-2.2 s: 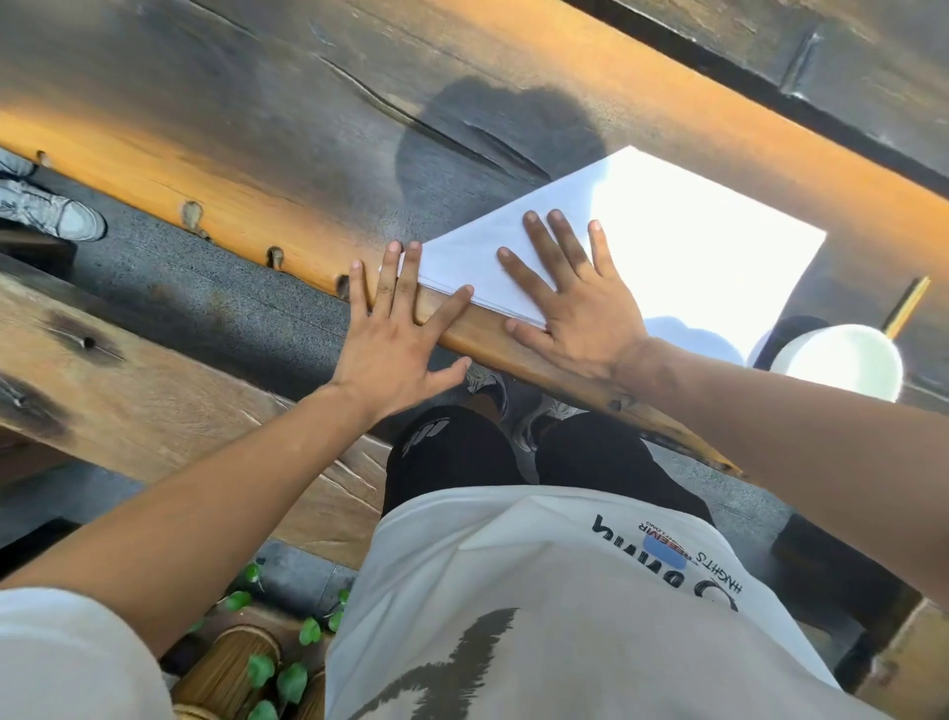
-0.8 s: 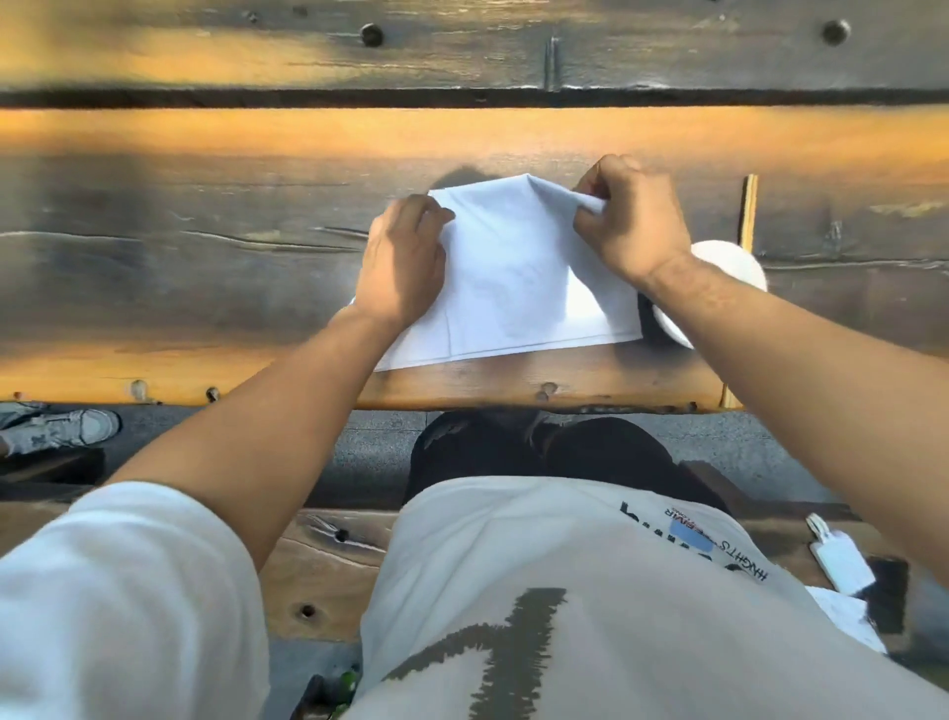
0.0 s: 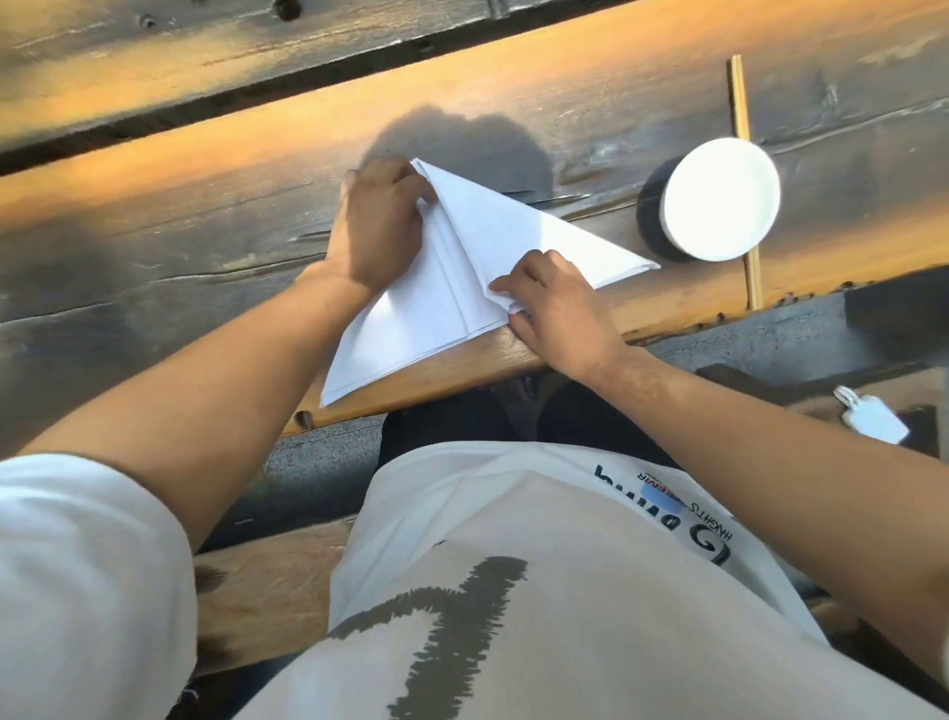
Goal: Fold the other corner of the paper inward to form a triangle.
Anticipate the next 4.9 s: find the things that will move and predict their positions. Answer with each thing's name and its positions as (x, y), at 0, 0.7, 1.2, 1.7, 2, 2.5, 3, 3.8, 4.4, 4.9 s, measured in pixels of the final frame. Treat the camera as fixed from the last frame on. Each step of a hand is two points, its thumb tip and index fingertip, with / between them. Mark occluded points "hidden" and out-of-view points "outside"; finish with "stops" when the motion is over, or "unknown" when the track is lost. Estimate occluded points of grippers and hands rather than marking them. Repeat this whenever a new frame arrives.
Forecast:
left hand: (397, 207)/(422, 203) (492, 289)/(486, 264) (502, 322)/(489, 321) (510, 306)/(492, 306) (557, 297)/(565, 246) (541, 276)/(539, 213) (452, 217)/(431, 162) (437, 322)/(408, 258) (420, 257)/(394, 192) (417, 300)/(382, 235)
right hand: (528, 310)/(506, 284) (533, 304)/(528, 288) (629, 279)/(621, 265) (618, 277)/(615, 251) (569, 308)/(591, 245) (568, 325)/(603, 253) (562, 322)/(606, 250) (462, 296)/(474, 235) (438, 284)/(451, 215) (457, 280)/(462, 210)

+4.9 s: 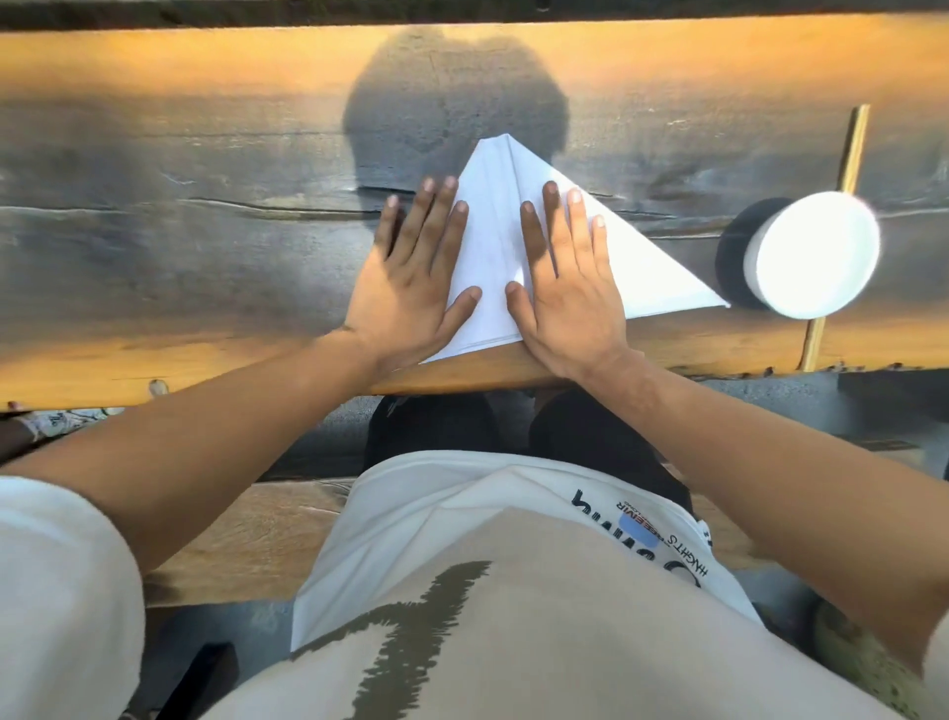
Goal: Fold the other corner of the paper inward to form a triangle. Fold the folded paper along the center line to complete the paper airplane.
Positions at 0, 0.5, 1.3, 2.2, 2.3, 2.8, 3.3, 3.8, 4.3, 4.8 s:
white sheet of paper: (519, 267) (519, 267) (519, 267) (532, 264) (531, 264) (533, 236) (542, 205) (543, 224) (544, 232) (549, 231)
left hand: (472, 287)/(450, 208) (459, 325)/(440, 250) (439, 330)/(415, 263) (482, 267)/(494, 249) (473, 280)/(484, 273) (508, 290)/(511, 246) (542, 281)/(554, 224) (448, 210)/(467, 195) (481, 137)/(472, 149) (479, 124)/(456, 104)
right hand: (519, 274)/(543, 201) (540, 270)/(576, 200) (583, 274)/(610, 205) (629, 252)/(646, 221) (624, 250)/(636, 231) (648, 178)/(650, 166) (640, 139)/(619, 125) (559, 251)/(550, 218) (535, 291)/(543, 233) (521, 337)/(571, 268)

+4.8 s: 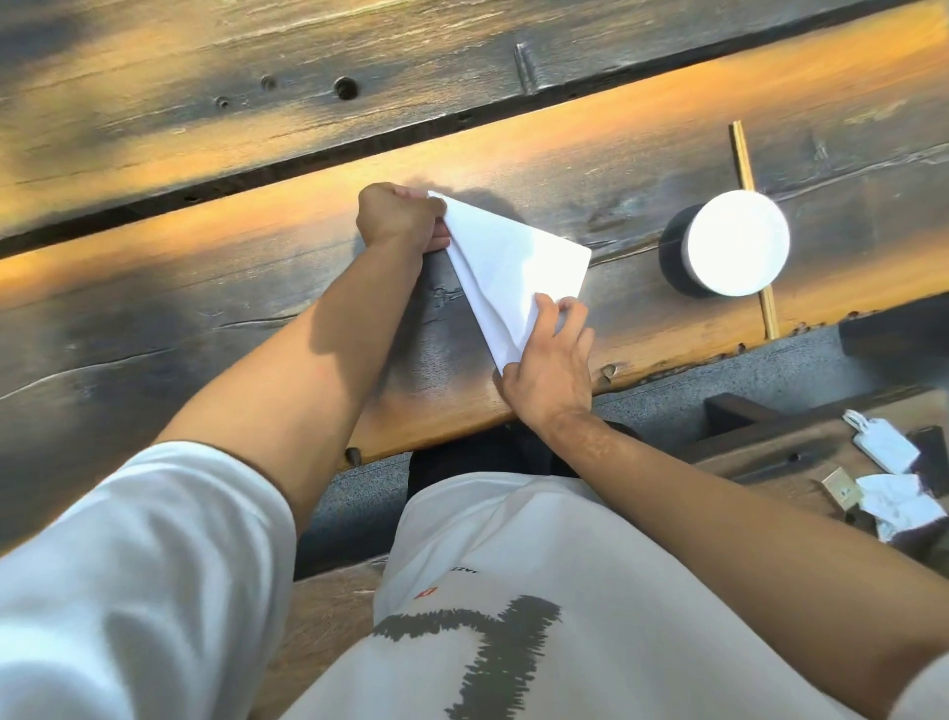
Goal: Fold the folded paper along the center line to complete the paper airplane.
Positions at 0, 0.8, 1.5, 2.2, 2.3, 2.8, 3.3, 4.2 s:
white sheet of paper: (515, 278) (506, 285) (496, 290) (486, 272) (483, 266) (482, 266) (477, 257) (477, 259)
left hand: (437, 212)/(415, 203) (416, 216)/(397, 211) (423, 215)/(395, 206) (381, 248)/(362, 238) (374, 259)/(357, 252) (376, 306)/(359, 304) (551, 344)/(545, 339) (563, 359)/(576, 302)
right hand: (514, 369)/(539, 302) (541, 356)/(543, 354) (506, 395)/(500, 393) (542, 346)/(533, 356) (548, 333)/(540, 345) (567, 285)/(574, 300) (569, 263)/(573, 278) (584, 277)/(593, 285)

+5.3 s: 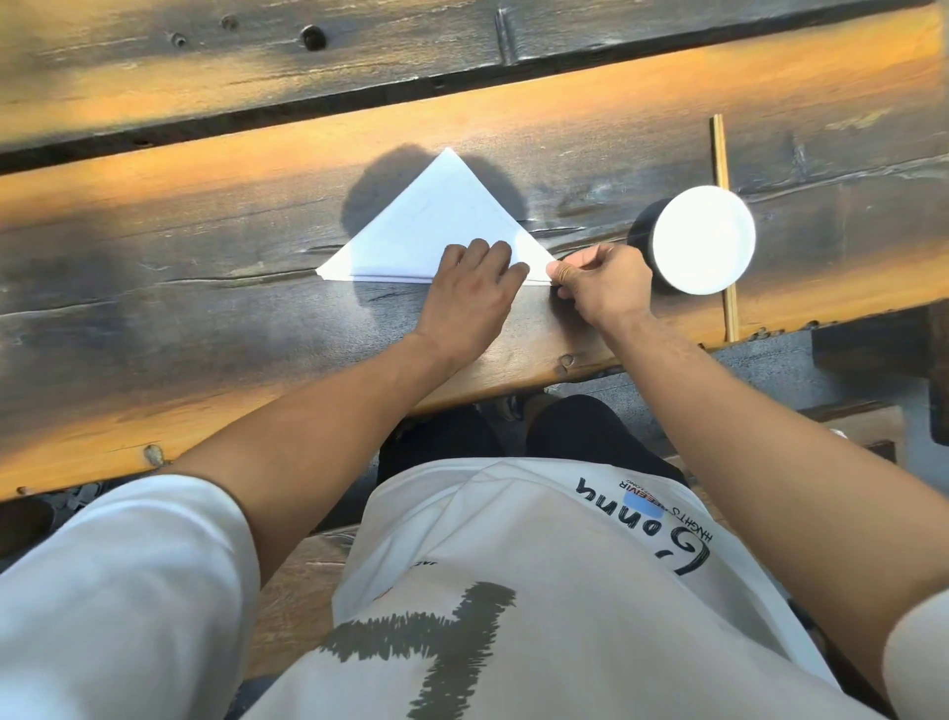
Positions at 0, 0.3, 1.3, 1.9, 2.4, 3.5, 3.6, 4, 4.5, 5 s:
left hand: (489, 289)/(505, 275) (474, 288)/(481, 288) (470, 319)/(483, 296) (360, 285)/(371, 283) (340, 283)/(357, 282) (329, 326)/(355, 280) (328, 325)/(354, 281) (356, 280)/(364, 256) (414, 274)/(379, 219) (419, 277)/(382, 218)
right hand: (552, 266)/(565, 274) (551, 274)/(567, 280) (514, 265)/(512, 275) (505, 290)/(513, 270) (524, 296)/(515, 277) (431, 265)/(431, 197) (431, 259)/(431, 197) (410, 228)/(399, 186) (419, 238)/(424, 172) (440, 248)/(456, 175)

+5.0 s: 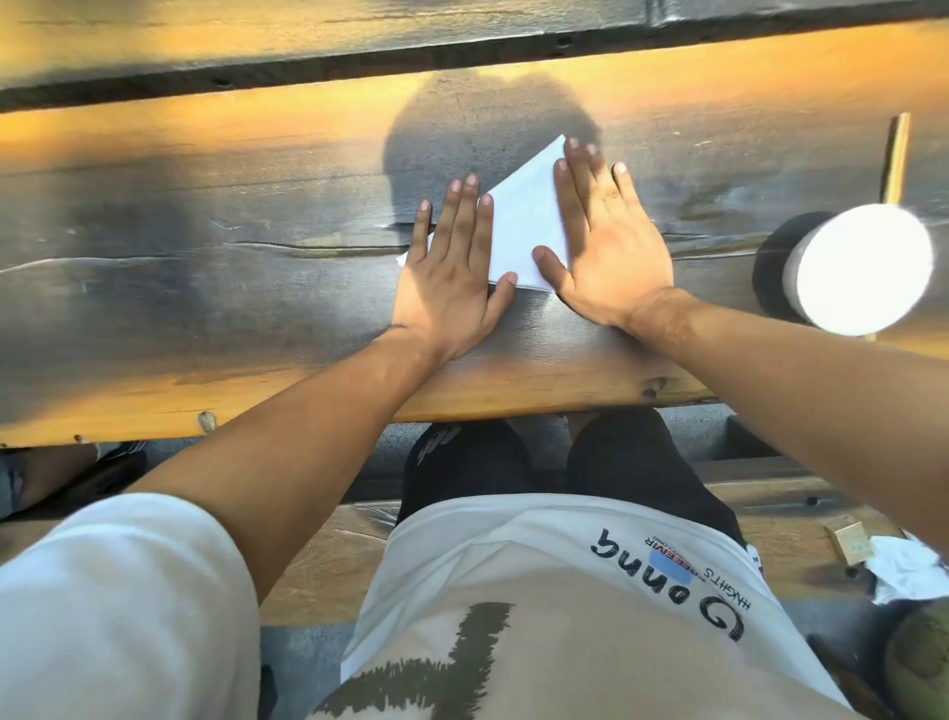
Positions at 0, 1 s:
left hand: (507, 270)/(476, 199) (490, 261)/(505, 235)
right hand: (538, 242)/(569, 158) (648, 285)/(644, 260)

